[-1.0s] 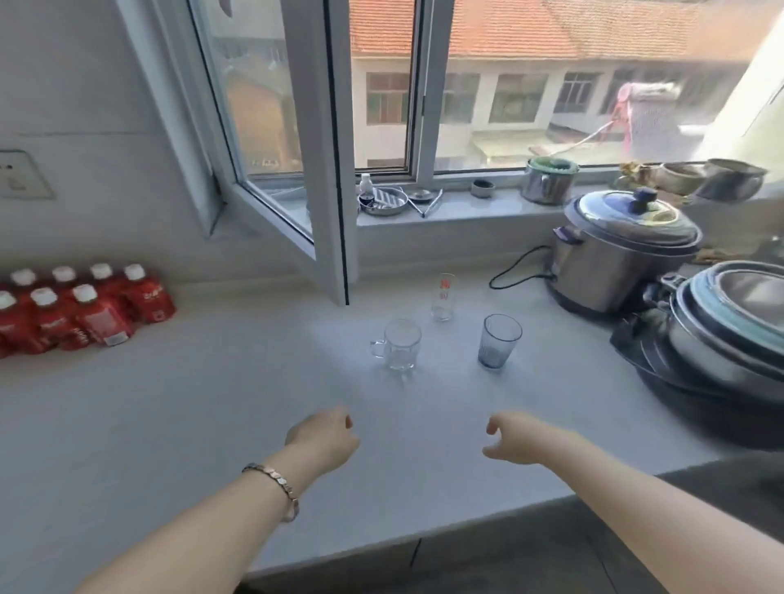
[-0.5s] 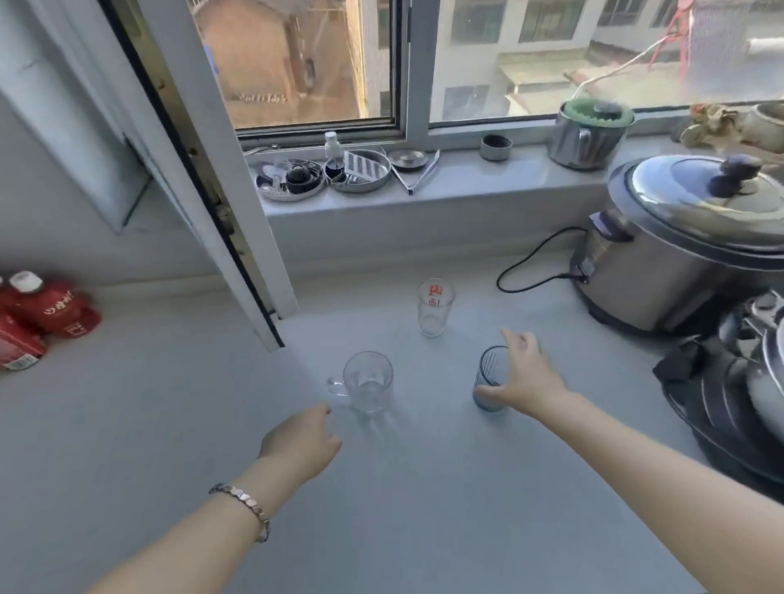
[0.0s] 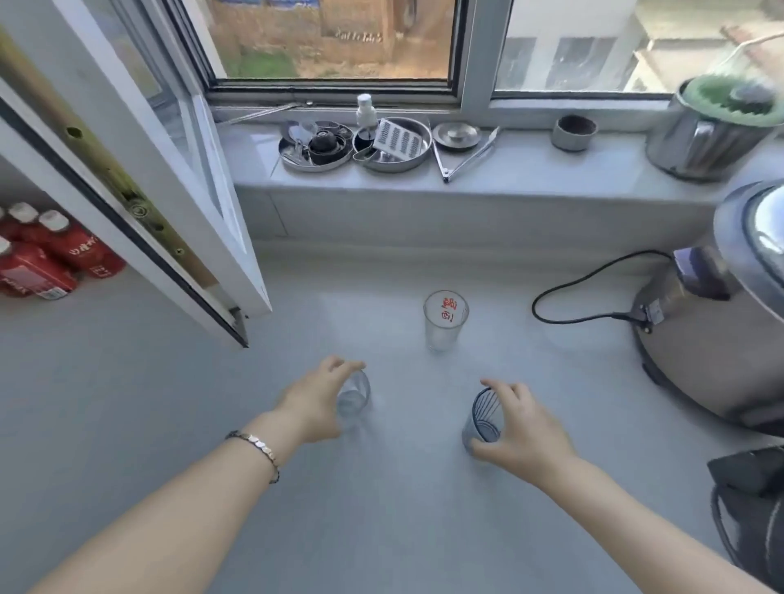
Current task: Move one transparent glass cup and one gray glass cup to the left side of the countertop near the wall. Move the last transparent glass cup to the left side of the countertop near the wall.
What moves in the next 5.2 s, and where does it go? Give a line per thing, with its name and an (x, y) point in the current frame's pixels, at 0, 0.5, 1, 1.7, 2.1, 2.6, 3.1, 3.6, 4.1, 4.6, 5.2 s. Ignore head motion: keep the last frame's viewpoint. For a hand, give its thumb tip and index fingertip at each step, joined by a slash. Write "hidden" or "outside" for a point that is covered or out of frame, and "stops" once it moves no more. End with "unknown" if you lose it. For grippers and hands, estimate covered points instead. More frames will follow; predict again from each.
clear glass mug with handle: (349, 398) (178, 576) hidden hidden hidden hidden hidden hidden hidden hidden hidden
gray ribbed glass cup: (485, 423) (330, 477) outside hidden hidden hidden hidden hidden hidden hidden hidden
left hand: (351, 424)/(362, 362) (217, 584)/(150, 525) unknown
right hand: (469, 431)/(479, 372) (306, 507)/(290, 424) unknown

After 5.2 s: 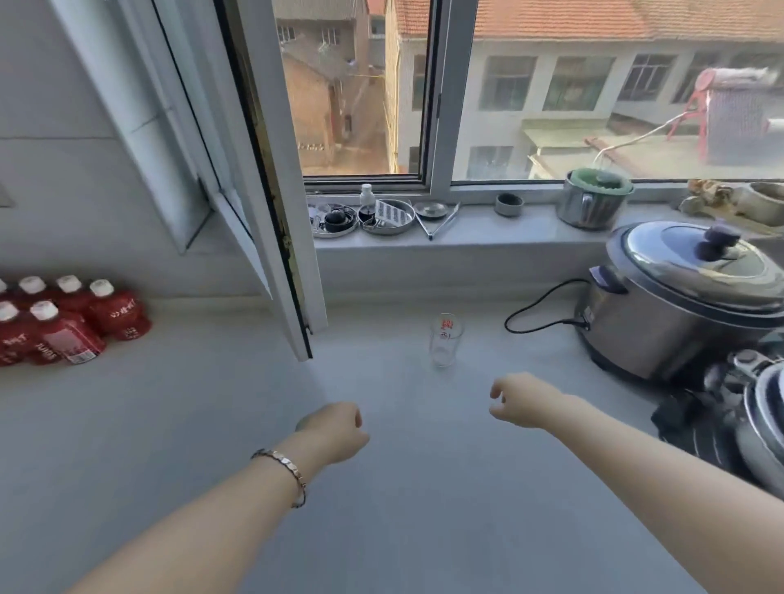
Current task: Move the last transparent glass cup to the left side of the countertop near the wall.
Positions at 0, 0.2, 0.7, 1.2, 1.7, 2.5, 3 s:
clear glass cup with red print: (445, 342) (445, 342) (438, 344) outside hidden hidden hidden
left hand: (362, 426)/(358, 420) (356, 412)/(355, 415) (333, 443)/(325, 445) outside unknown
right hand: (494, 403)/(493, 389) (462, 347)/(468, 321) (435, 351)/(427, 323) outside unknown

